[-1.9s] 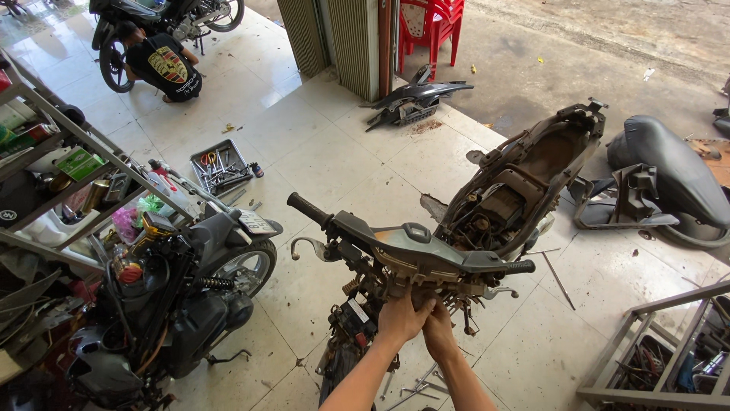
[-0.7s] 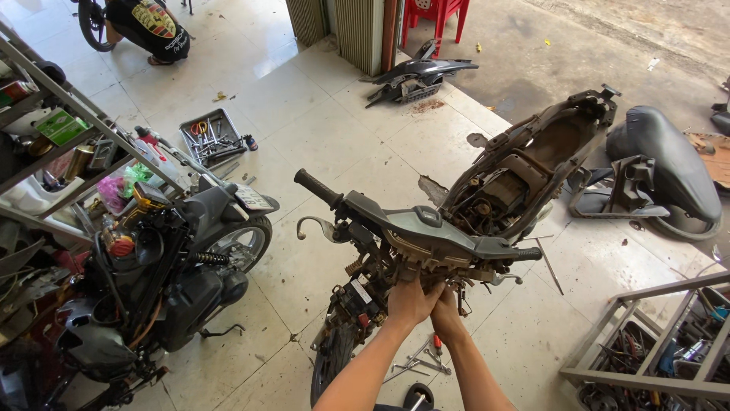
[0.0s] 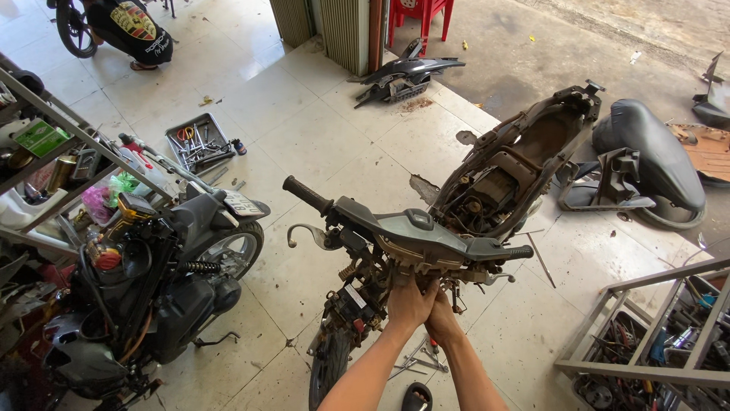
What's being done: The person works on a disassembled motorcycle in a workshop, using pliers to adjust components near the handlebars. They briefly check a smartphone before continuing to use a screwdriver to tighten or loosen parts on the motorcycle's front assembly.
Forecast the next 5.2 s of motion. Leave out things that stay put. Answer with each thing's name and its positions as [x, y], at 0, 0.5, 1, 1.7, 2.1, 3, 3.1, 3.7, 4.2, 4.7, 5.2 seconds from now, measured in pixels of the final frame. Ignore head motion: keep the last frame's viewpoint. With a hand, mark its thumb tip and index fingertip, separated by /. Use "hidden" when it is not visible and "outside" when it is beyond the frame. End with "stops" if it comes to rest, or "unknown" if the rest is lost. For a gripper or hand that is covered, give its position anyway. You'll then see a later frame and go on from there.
left hand: [440, 286]/[415, 271] [440, 287]/[414, 275] [435, 289]/[414, 274] [438, 288]/[414, 274] [437, 285]/[409, 269] [437, 287]/[413, 269] [439, 288]/[413, 268] [434, 306]/[412, 275] [433, 308]/[412, 275] [431, 315]/[416, 288] [424, 321]/[411, 303]
right hand: [415, 300]/[408, 291] [418, 301]/[411, 293] [417, 302]/[415, 292] [411, 304]/[406, 295] [409, 301]/[402, 294] [415, 297]/[404, 291] [416, 297]/[404, 289] [417, 272]/[416, 290] [414, 276]/[419, 295] [424, 282]/[421, 285] [423, 278]/[418, 281]

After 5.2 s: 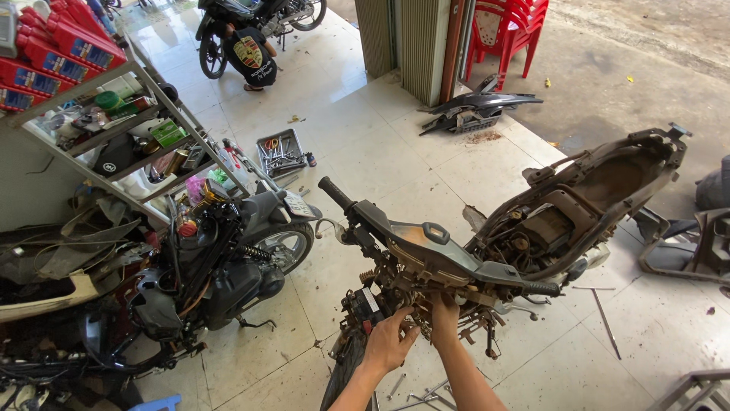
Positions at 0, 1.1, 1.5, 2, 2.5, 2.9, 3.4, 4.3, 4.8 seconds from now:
motorcycle handlebar with grey cover: [429, 248] [429, 248] [430, 245] [433, 238] [434, 240] [430, 246] [430, 246] [430, 246] [417, 260]
yellow and red screwdriver: hidden hidden hidden hidden hidden hidden hidden [559, 310] [539, 280]
left hand: [420, 332]/[413, 313] [377, 257]/[378, 249] [374, 228]/[373, 213] [382, 210]/[375, 200] [380, 215]/[370, 202] [326, 219]/[328, 217] [358, 258]/[362, 255] [385, 253]/[389, 252] [372, 307]/[378, 305]
right hand: [430, 292]/[426, 295] [460, 330]/[467, 323] [510, 281]/[504, 290] [514, 268]/[509, 280] [513, 270]/[507, 284] [482, 305]/[481, 327] unknown

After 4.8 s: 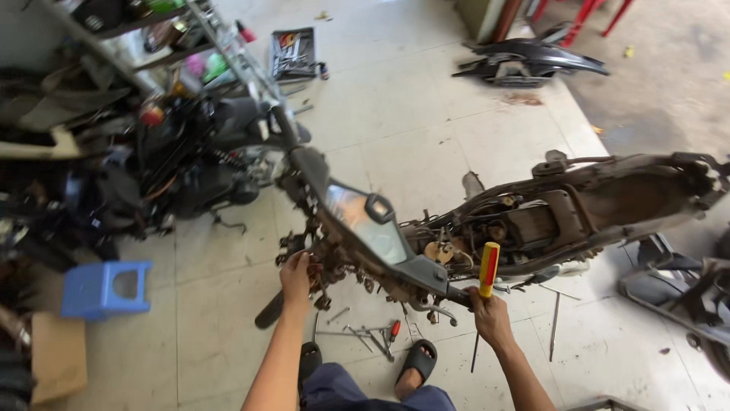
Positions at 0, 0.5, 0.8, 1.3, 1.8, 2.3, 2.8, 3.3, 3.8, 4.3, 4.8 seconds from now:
motorcycle handlebar with grey cover: [367, 226] [379, 216] [364, 221] [362, 210] stops
yellow and red screwdriver: [486, 285] [468, 338] [423, 353] [322, 395] [212, 271] [235, 267] [277, 256] [294, 256] stops
left hand: [305, 259]/[313, 258] [310, 306]/[317, 304] [267, 329]/[274, 327] [214, 330]/[236, 329] [198, 276]/[221, 275] [219, 274]/[233, 271] [260, 260]/[273, 261] [278, 260]/[289, 262] [279, 261]/[289, 261] [279, 258]/[289, 257] [286, 245]/[281, 263]
right hand: [471, 293]/[463, 298] [452, 342]/[444, 357] [406, 355]/[400, 373] [332, 405]/[322, 390] [244, 256]/[249, 240] [259, 257]/[265, 258] [319, 243]/[326, 248] [335, 242]/[345, 250] [336, 242]/[343, 246] [336, 242]/[343, 245] [292, 244]/[303, 246]

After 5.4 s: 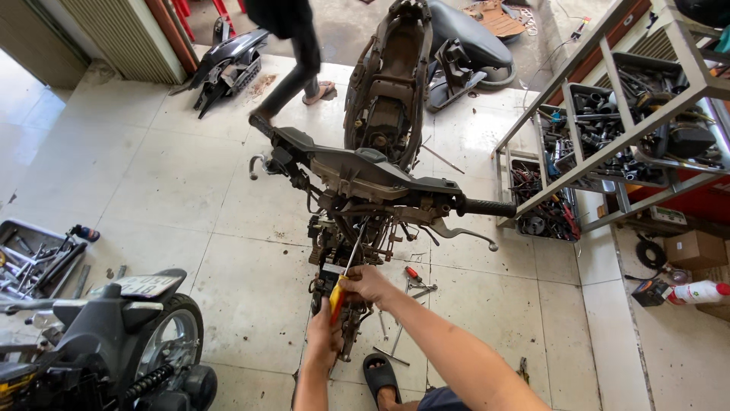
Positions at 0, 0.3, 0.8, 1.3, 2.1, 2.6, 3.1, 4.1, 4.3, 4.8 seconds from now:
left hand: [329, 303]/[338, 317] [342, 307]/[329, 301] [347, 310]/[330, 297] [337, 304]/[333, 298] [319, 308]/[342, 324] [324, 313]/[342, 330] [320, 319]/[338, 325] [306, 317]/[337, 329] [323, 321]/[323, 316] [321, 315]/[333, 318]
right hand: [338, 289]/[340, 284] [339, 284]/[336, 280] [343, 282]/[339, 278] [345, 283]/[340, 275] [336, 284]/[340, 275] [338, 285]/[335, 275] [337, 287]/[337, 275] [335, 289]/[336, 274] [329, 281]/[340, 277] [348, 260]/[344, 259]

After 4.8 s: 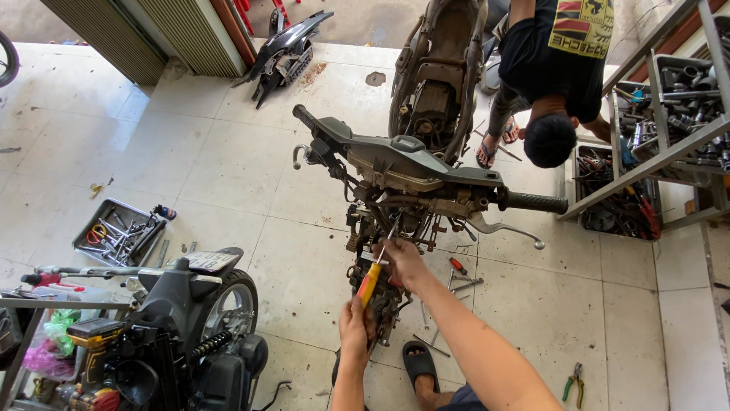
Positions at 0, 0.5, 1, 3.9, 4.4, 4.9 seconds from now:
yellow and red screwdriver: [374, 272] [378, 274] [380, 277] [372, 295] [364, 323] hidden
left hand: [354, 301]/[367, 305] [358, 306]/[371, 305] [359, 301]/[381, 316] [353, 319]/[369, 332] [349, 344]/[363, 359] unknown
right hand: [383, 250]/[379, 248] [389, 235]/[393, 236] [403, 218]/[406, 204] [418, 223]/[415, 228] [406, 215]/[401, 212] [395, 286]/[388, 299]

